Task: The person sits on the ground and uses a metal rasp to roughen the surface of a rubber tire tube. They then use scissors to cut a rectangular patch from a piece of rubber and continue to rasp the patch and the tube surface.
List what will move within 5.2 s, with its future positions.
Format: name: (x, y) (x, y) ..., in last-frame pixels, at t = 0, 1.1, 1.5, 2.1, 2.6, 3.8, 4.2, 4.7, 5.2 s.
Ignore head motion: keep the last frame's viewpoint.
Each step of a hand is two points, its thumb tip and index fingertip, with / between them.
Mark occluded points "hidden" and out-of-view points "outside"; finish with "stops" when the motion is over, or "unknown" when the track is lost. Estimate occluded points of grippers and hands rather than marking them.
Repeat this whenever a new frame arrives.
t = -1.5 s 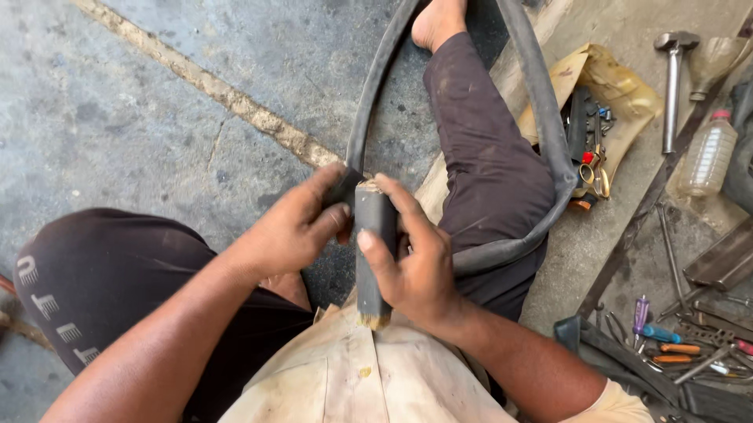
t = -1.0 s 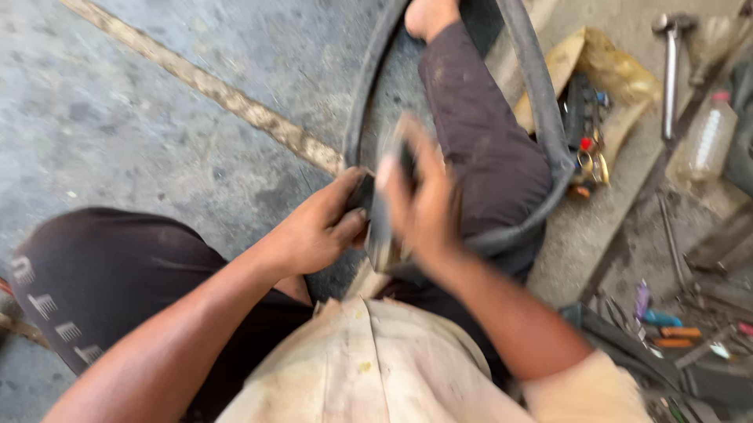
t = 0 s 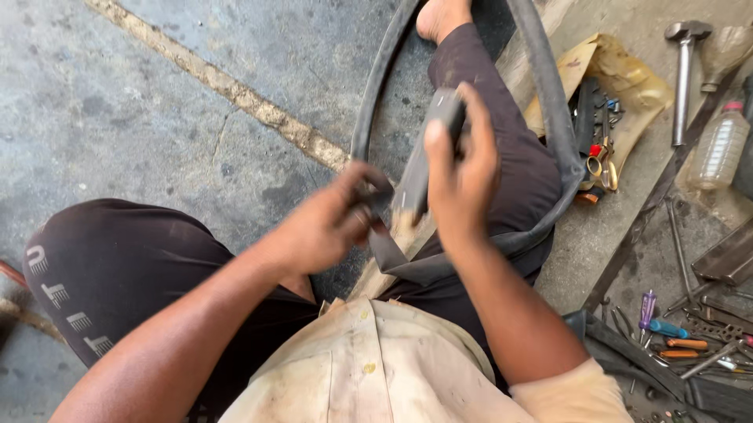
gray sandpaper-wrapped wooden block: (421, 161) (397, 170) (404, 163) (385, 229) (386, 199) (385, 237) (387, 240) (398, 191) (418, 147)
black rectangular rubber patch: (375, 195) (373, 195) (378, 203) (363, 178) (365, 184) (364, 193) (364, 196) (374, 198) (383, 194)
left hand: (366, 209)/(379, 186) (372, 218)/(386, 190) (369, 228)/(388, 201) (367, 192)/(368, 183) (363, 202)/(368, 186) (363, 218)/(376, 188) (365, 219)/(381, 180) (373, 218)/(384, 180) (374, 218)/(382, 186)
right hand: (428, 146)/(447, 108) (406, 151)/(421, 110) (403, 145)/(424, 106) (398, 177)/(415, 131) (396, 165)/(411, 125) (398, 192)/(415, 141) (403, 192)/(419, 146) (408, 151)/(427, 112) (427, 126)/(447, 88)

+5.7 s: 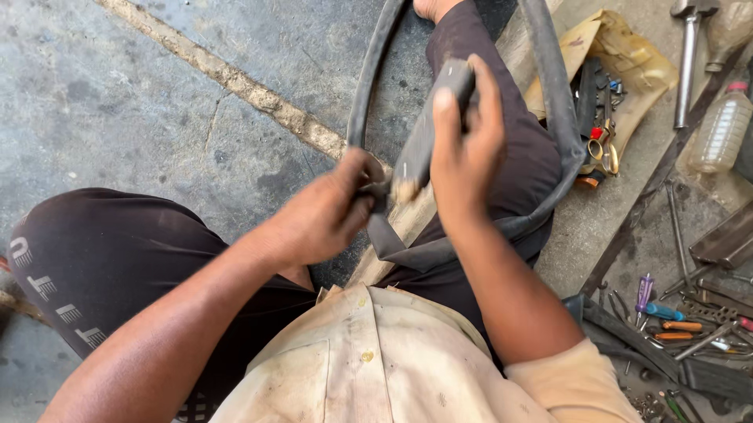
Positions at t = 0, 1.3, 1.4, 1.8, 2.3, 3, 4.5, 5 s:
gray sandpaper-wrapped wooden block: (426, 132) (416, 139) (380, 218) (391, 200) (380, 234) (415, 143) (375, 219) (388, 169)
black rectangular rubber patch: (374, 188) (375, 174) (357, 160) (362, 162) (360, 157) (372, 176) (354, 183) (367, 182)
left hand: (362, 202)/(370, 174) (363, 187)/(362, 176) (353, 182)/(352, 174) (355, 184)/(359, 171) (356, 184)/(362, 171) (361, 194)/(365, 185) (356, 200)/(365, 168) (364, 207)/(376, 175)
right hand: (434, 113)/(458, 70) (423, 126)/(444, 85) (402, 167)/(421, 117) (406, 148)/(421, 108) (395, 175)/(409, 139) (417, 130)/(443, 89) (382, 186)/(401, 140) (395, 131)/(419, 85)

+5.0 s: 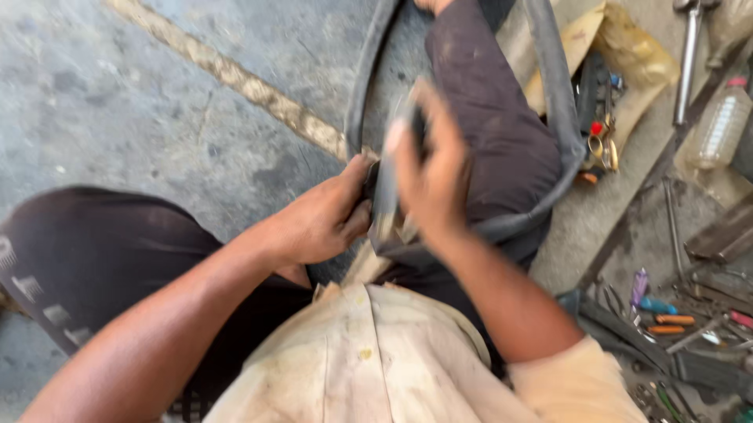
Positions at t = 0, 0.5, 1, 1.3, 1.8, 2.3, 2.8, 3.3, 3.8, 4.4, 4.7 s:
gray sandpaper-wrapped wooden block: (393, 168) (411, 129) (427, 116) (391, 183) (414, 131) (427, 124) (431, 124) (418, 170) (398, 221) (380, 167) (355, 190)
black rectangular rubber patch: (371, 180) (380, 181) (381, 192) (367, 188) (380, 187) (381, 170) (373, 160) (366, 163) (361, 164) (270, 121) (318, 130)
left hand: (367, 205)/(379, 172) (368, 211)/(387, 173) (360, 211)/(386, 168) (361, 212)/(382, 164) (365, 208)/(387, 168) (374, 187)/(384, 170) (368, 182)/(377, 177) (364, 190)/(377, 177) (365, 195)/(378, 171) (287, 131)/(286, 113) (329, 149)/(331, 146)
right hand: (401, 129)/(427, 82) (422, 114)/(449, 70) (436, 105)/(469, 62) (401, 143)/(424, 96) (422, 103)/(452, 57) (439, 113)/(467, 72) (438, 116)/(467, 77) (427, 133)/(455, 80) (411, 154)/(428, 109) (381, 145)/(393, 110) (351, 174)/(370, 120)

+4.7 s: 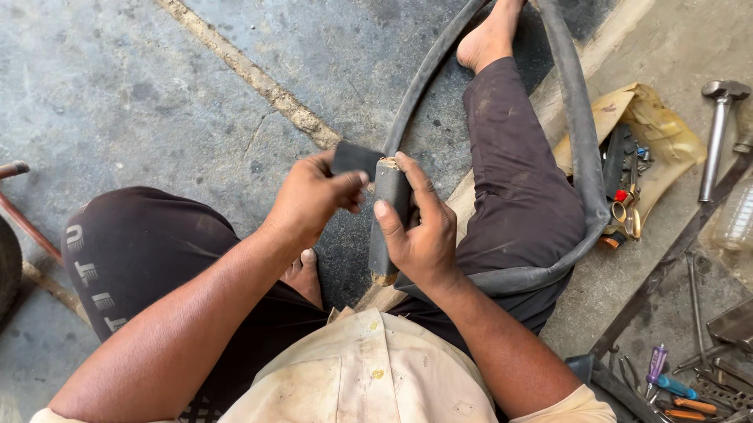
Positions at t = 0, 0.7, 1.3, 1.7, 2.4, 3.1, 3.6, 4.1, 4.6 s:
gray sandpaper-wrapped wooden block: (387, 220) (402, 186) (439, 166) (451, 168) (410, 254) (461, 164) (434, 215) (417, 241) (424, 236)
black rectangular rubber patch: (356, 161) (380, 185) (396, 196) (403, 206) (387, 196) (397, 205) (393, 213) (350, 166) (380, 167)
left hand: (364, 179)/(365, 176) (378, 203)/(386, 190) (386, 210)/(389, 203) (393, 224)/(407, 200) (390, 218)/(404, 195) (385, 223)/(407, 197) (380, 233)/(404, 203) (362, 184)/(366, 171) (377, 188)/(384, 175)
right hand: (386, 205)/(408, 159) (413, 156)/(438, 122) (451, 146)/(476, 115) (461, 146)/(490, 112) (427, 207)/(452, 165) (467, 149)/(496, 115) (440, 179)/(469, 143) (419, 200)/(443, 161) (431, 210)/(449, 172)

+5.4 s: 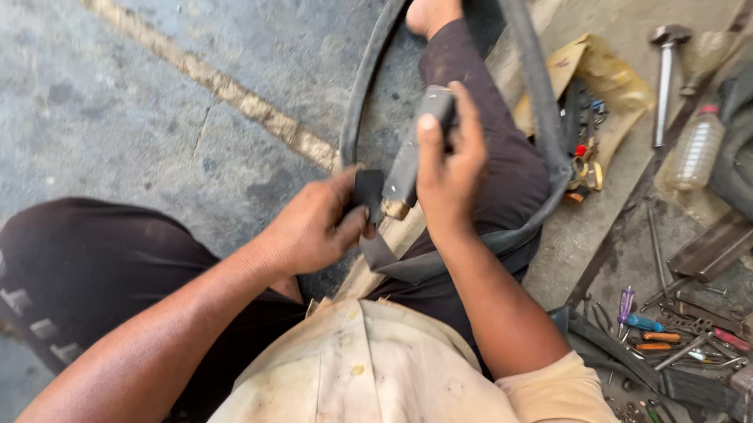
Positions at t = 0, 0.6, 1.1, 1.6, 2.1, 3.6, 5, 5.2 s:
gray sandpaper-wrapped wooden block: (413, 153) (373, 251) (373, 223) (389, 175) (411, 149) (372, 251) (382, 182) (416, 169)
black rectangular rubber patch: (367, 193) (349, 171) (352, 181) (362, 177) (372, 189) (340, 170) hidden hidden
left hand: (359, 210)/(370, 194) (350, 196)/(360, 179) (351, 202)/(362, 182) (363, 201)/(372, 189) (368, 202)/(374, 190) (345, 202)/(356, 187) (362, 210)/(367, 187) (339, 190)/(346, 174)
right hand: (417, 139)/(440, 101) (383, 194)/(404, 144) (381, 190)/(399, 144) (397, 153)/(414, 113) (420, 130)/(443, 92) (389, 195)/(407, 146) (391, 150)/(406, 111) (437, 143)/(451, 109)

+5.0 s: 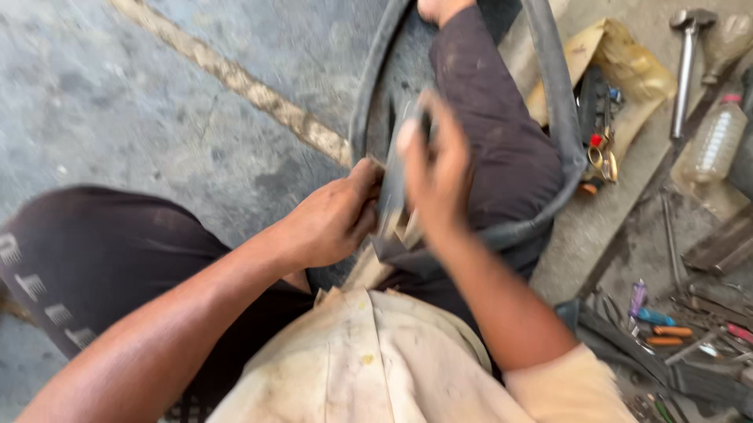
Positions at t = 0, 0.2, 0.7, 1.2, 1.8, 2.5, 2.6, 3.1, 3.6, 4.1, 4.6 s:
gray sandpaper-wrapped wooden block: (398, 170) (433, 158) (414, 174) (380, 178) (405, 151) (457, 182) (409, 260) (404, 231) (418, 183) (436, 153) (453, 143)
black rectangular rubber patch: hidden hidden (339, 74) (339, 74) (377, 84) (408, 168) (387, 178) (385, 189) (396, 182) (403, 180) (406, 185)
left hand: (376, 198)/(382, 176) (352, 178)/(361, 162) (303, 105)/(301, 111) (327, 73)/(327, 59) (360, 95)/(369, 94) (389, 194)/(397, 188) (388, 197)/(395, 185) (386, 201)/(393, 188) (389, 206)/(399, 186) (397, 200)/(399, 195) (397, 200)/(401, 194)
right hand: (408, 137)/(424, 97) (455, 131)/(471, 95) (427, 140)/(416, 111) (375, 159)/(383, 129) (408, 135)/(436, 91) (464, 155)/(508, 95) (430, 199)/(465, 137) (420, 191)/(444, 137) (431, 163)/(461, 117) (449, 143)/(478, 98) (460, 141)/(493, 100)

